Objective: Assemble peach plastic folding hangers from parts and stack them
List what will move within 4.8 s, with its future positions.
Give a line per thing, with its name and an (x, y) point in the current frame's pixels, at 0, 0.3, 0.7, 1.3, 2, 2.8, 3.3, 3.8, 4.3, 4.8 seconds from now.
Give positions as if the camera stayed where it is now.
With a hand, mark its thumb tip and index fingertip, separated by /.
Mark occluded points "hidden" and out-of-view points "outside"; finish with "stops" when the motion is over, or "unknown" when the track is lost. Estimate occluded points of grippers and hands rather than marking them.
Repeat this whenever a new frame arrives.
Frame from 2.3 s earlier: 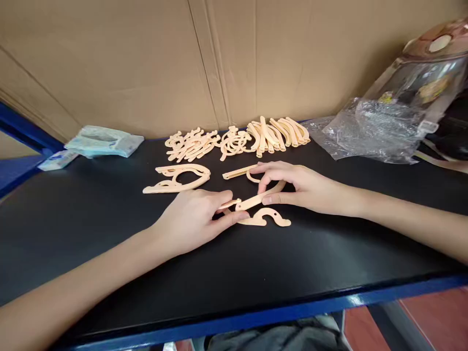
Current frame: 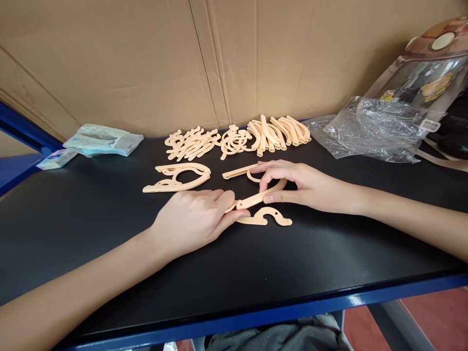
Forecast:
peach notched hanger arm extension: (228, 209) (228, 210) (228, 215) (229, 211) (244, 180) (250, 189) (253, 199) hidden hidden hidden
left hand: (248, 211)/(219, 214) (246, 210)/(218, 213) (243, 210)/(216, 214) (232, 210)/(223, 221) (235, 200)/(242, 202) (242, 212)/(245, 204) (235, 212)/(252, 206) (230, 213)/(250, 211) (229, 203)/(248, 208) (240, 204)/(247, 205)
right hand: (262, 201)/(265, 199) (262, 201)/(264, 200) (262, 202)/(264, 200) (264, 204)/(260, 200) (261, 199)/(253, 180) (261, 206)/(249, 167) (262, 206)/(248, 172) (262, 208)/(247, 179) (266, 179)/(260, 174) (265, 183)/(258, 178)

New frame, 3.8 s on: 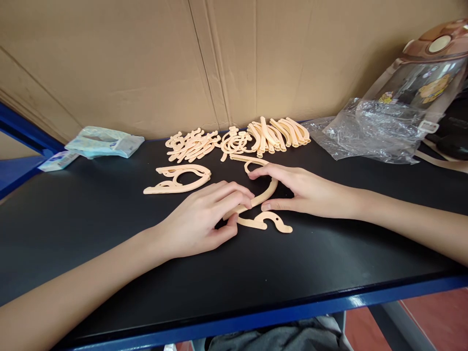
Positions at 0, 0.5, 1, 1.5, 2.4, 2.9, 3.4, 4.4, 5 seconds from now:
peach folding hanger body with hook: (267, 193) (264, 192) (263, 194) (262, 195) (247, 200) (235, 193) (237, 191) (235, 196) (233, 199)
peach notched hanger arm extension: hidden hidden hidden hidden (240, 181) (243, 175) (244, 173) stops
left hand: (231, 214)/(250, 212) (229, 204)/(248, 209) (240, 206)/(248, 207) (239, 202)/(242, 200) (239, 195)/(237, 182) (241, 199)/(241, 187) (249, 210)/(251, 188) (247, 206)/(246, 185) (245, 210)/(248, 208)
right hand: (262, 209)/(248, 180) (266, 180)/(260, 175) (265, 184)/(259, 179) (263, 186)/(258, 182) (265, 207)/(258, 201) (265, 245)/(252, 233) (264, 199)/(254, 187) (265, 211)/(256, 208) (279, 220)/(264, 226)

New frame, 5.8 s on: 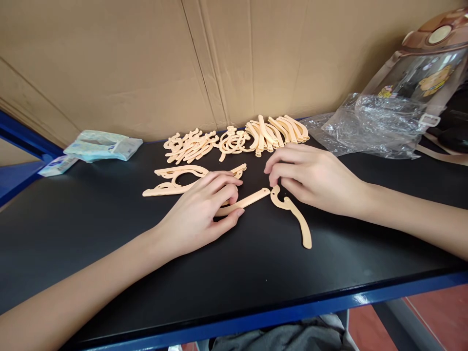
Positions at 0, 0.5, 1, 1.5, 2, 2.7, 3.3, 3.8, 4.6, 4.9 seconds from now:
peach folding hanger body with hook: (228, 199) (224, 201) (224, 201) (222, 201) (223, 201) (223, 203) (223, 201) (223, 202) (219, 198) (218, 198)
peach notched hanger arm extension: (236, 174) (230, 176) (227, 179) (226, 178) (227, 177) (229, 179) (228, 178) (222, 181) (215, 178) (214, 178)
peach notched hanger arm extension: (290, 206) (291, 207) (282, 195) (284, 190) (271, 183) (269, 182) (269, 192) (267, 197) (271, 198) (269, 200)
left hand: (241, 208)/(230, 212) (242, 211)/(217, 221) (249, 221)/(253, 198) (237, 211)/(229, 218) (246, 212)/(233, 217) (243, 216)/(232, 227) (244, 210)/(241, 215) (243, 214)/(251, 216) (247, 212)/(243, 217) (246, 211)/(241, 218)
right hand: (283, 173)/(275, 187) (272, 182)/(287, 186) (269, 184)/(271, 188) (273, 185)/(279, 188) (268, 181)/(271, 186) (271, 188)/(264, 187) (265, 195)/(261, 198) (263, 200)/(266, 209) (271, 210)/(275, 213) (271, 210)/(273, 214)

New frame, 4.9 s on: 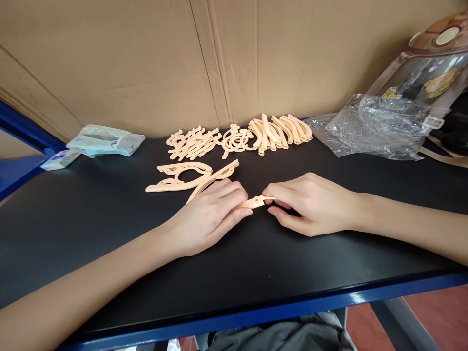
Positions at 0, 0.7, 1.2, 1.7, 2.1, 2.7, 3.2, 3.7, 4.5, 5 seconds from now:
peach notched hanger arm extension: (218, 175) (220, 176) (220, 175) (225, 176) (221, 174) (221, 174) (222, 174) (227, 174) (230, 175) (234, 178)
peach notched hanger arm extension: (272, 198) (268, 200) (268, 200) (270, 198) (273, 196) (273, 194) (270, 199) (273, 206) (275, 209) (277, 213)
left hand: (249, 208)/(243, 215) (248, 208)/(246, 217) (247, 209)/(245, 216) (254, 209)/(247, 218) (249, 206)/(245, 213) (250, 207)/(246, 212) (248, 208)/(247, 212) (250, 211)/(247, 217) (254, 215)/(250, 221) (254, 217)/(250, 221)
right hand: (274, 207)/(275, 211) (272, 209)/(272, 210) (272, 208)/(273, 209) (265, 210)/(270, 209) (266, 204)/(267, 203) (266, 198)/(273, 204) (267, 203)/(275, 207) (267, 213)/(276, 211) (267, 215)/(280, 215) (261, 226)/(279, 216)

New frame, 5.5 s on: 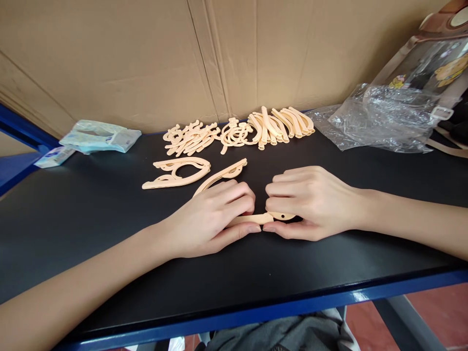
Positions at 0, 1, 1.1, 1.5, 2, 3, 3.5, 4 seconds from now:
peach folding hanger body with hook: (228, 199) (232, 198) (231, 197) (233, 201) (235, 201) (237, 187) (242, 179) (253, 192)
peach notched hanger arm extension: (227, 174) hidden hidden hidden hidden (220, 159) (217, 159) (232, 181)
peach notched hanger arm extension: (285, 215) (284, 191) (284, 188) (284, 180) (266, 184) (252, 191) hidden hidden
left hand: (258, 224)/(248, 222) (239, 193)/(248, 184) (238, 191)/(247, 183) (240, 198)/(252, 190) (239, 196)/(253, 186) (224, 181)/(244, 169) (222, 181)/(243, 168) (216, 186)/(242, 169)
right hand: (265, 223)/(288, 218) (275, 198)/(273, 199) (273, 191)/(269, 191) (270, 185)/(273, 181) (262, 205)/(262, 187) (275, 199)/(265, 194) (278, 183)/(274, 184) (285, 174)/(277, 181)

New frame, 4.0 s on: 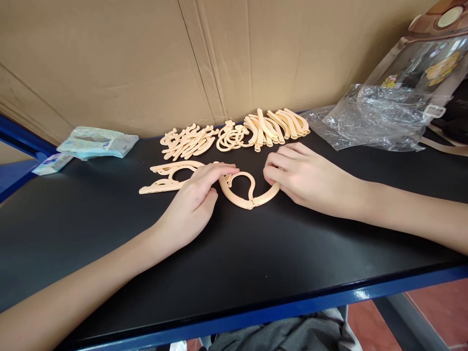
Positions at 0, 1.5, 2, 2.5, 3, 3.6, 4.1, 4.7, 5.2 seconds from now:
peach folding hanger body with hook: (249, 194) (260, 193) (257, 194) (254, 198) (254, 197) (253, 198) (254, 198) (254, 198) (246, 201)
peach notched hanger arm extension: (228, 183) (236, 192) (234, 198) (234, 203) (235, 204) (234, 205) (235, 206) (235, 207) (229, 210)
peach notched hanger arm extension: hidden (253, 175) (247, 180) (239, 185) (240, 187) (239, 187) (240, 187) (239, 188) (236, 190)
left hand: (213, 189)/(238, 172) (245, 203)/(242, 185) (251, 211)/(237, 197) (254, 220)/(245, 179) (255, 220)/(247, 185) (256, 226)/(249, 185) (256, 226)/(249, 185) (256, 226)/(250, 184) (248, 221)/(246, 188)
right hand: (281, 176)/(273, 183) (267, 172)/(266, 175) (262, 185)/(258, 181) (260, 204)/(257, 193) (257, 228)/(246, 205) (258, 227)/(247, 206) (260, 229)/(247, 207) (259, 230)/(249, 207) (261, 222)/(255, 201)

